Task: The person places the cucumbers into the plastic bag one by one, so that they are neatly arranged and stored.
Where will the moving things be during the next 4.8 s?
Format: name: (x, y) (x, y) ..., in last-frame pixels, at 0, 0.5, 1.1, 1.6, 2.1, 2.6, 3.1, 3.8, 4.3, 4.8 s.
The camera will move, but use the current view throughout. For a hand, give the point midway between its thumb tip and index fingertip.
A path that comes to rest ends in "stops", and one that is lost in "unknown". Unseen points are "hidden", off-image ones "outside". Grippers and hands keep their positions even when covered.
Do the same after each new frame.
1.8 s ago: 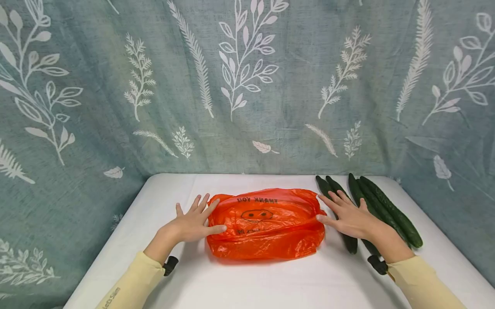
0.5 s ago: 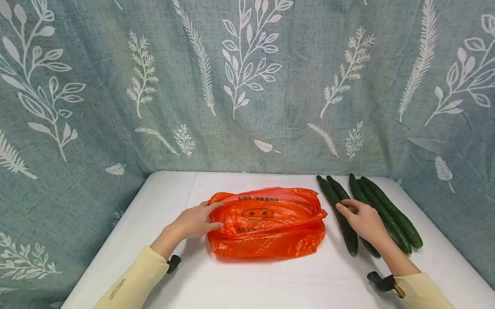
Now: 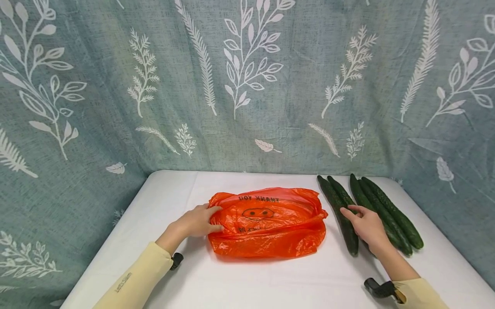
right hand: (347, 206) (348, 210) (347, 216) (347, 217) (350, 214) (347, 214) (348, 215) (349, 216) stops

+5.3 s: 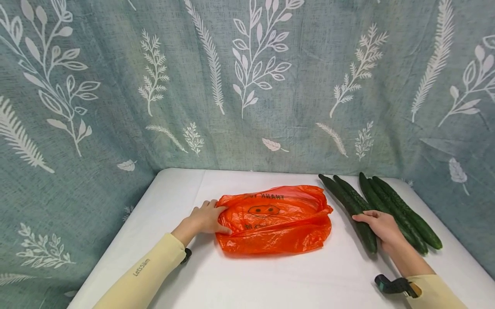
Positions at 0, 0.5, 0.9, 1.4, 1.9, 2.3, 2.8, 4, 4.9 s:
long dark green cucumber: (353, 210) (352, 202) (346, 198) (333, 195) (315, 196) (298, 199) (282, 201) (275, 199) (277, 204)
right hand: (360, 211) (360, 205) (354, 201) (342, 197) (329, 198) (313, 200) (297, 201) (288, 198) (295, 203)

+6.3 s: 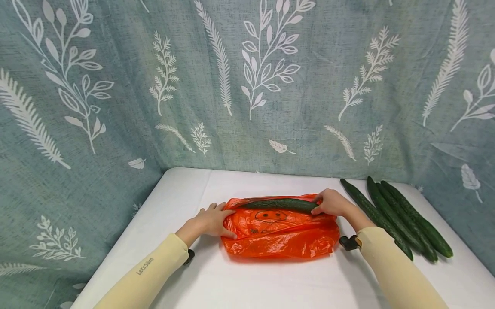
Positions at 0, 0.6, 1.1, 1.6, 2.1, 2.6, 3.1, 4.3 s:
right hand: (314, 206) (317, 206) (321, 202) (328, 205) (339, 208) (359, 207) (377, 207) (389, 222)

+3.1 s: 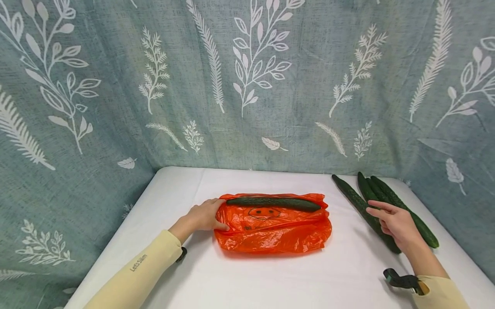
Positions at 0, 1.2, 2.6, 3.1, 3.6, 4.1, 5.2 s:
long dark green cucumber: (368, 214) (368, 214) (358, 212) stops
right hand: (367, 202) (379, 216) (369, 218) stops

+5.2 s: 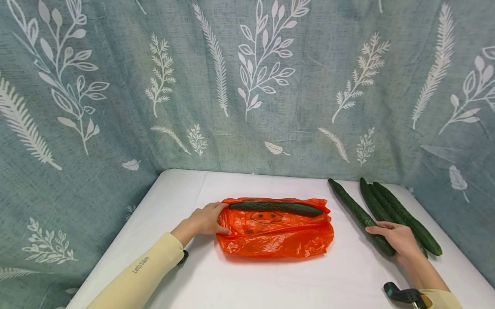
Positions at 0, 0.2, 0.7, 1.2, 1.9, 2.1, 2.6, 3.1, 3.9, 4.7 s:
long dark green cucumber: (362, 217) (362, 214) (363, 208) (352, 201) (330, 199) (324, 199) (311, 202) (301, 207) (283, 209) (277, 211)
right hand: (373, 220) (374, 217) (374, 211) (365, 206) (346, 204) (342, 204) (334, 206) (323, 207) (304, 210) (297, 211)

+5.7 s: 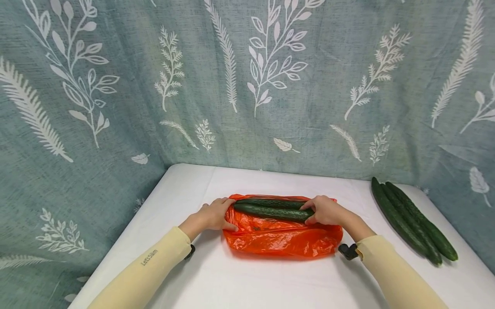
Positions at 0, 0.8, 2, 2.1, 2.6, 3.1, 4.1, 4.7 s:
right hand: (306, 214) (307, 214) (312, 213) (312, 213) (312, 212) (314, 211) (345, 202) (373, 203)

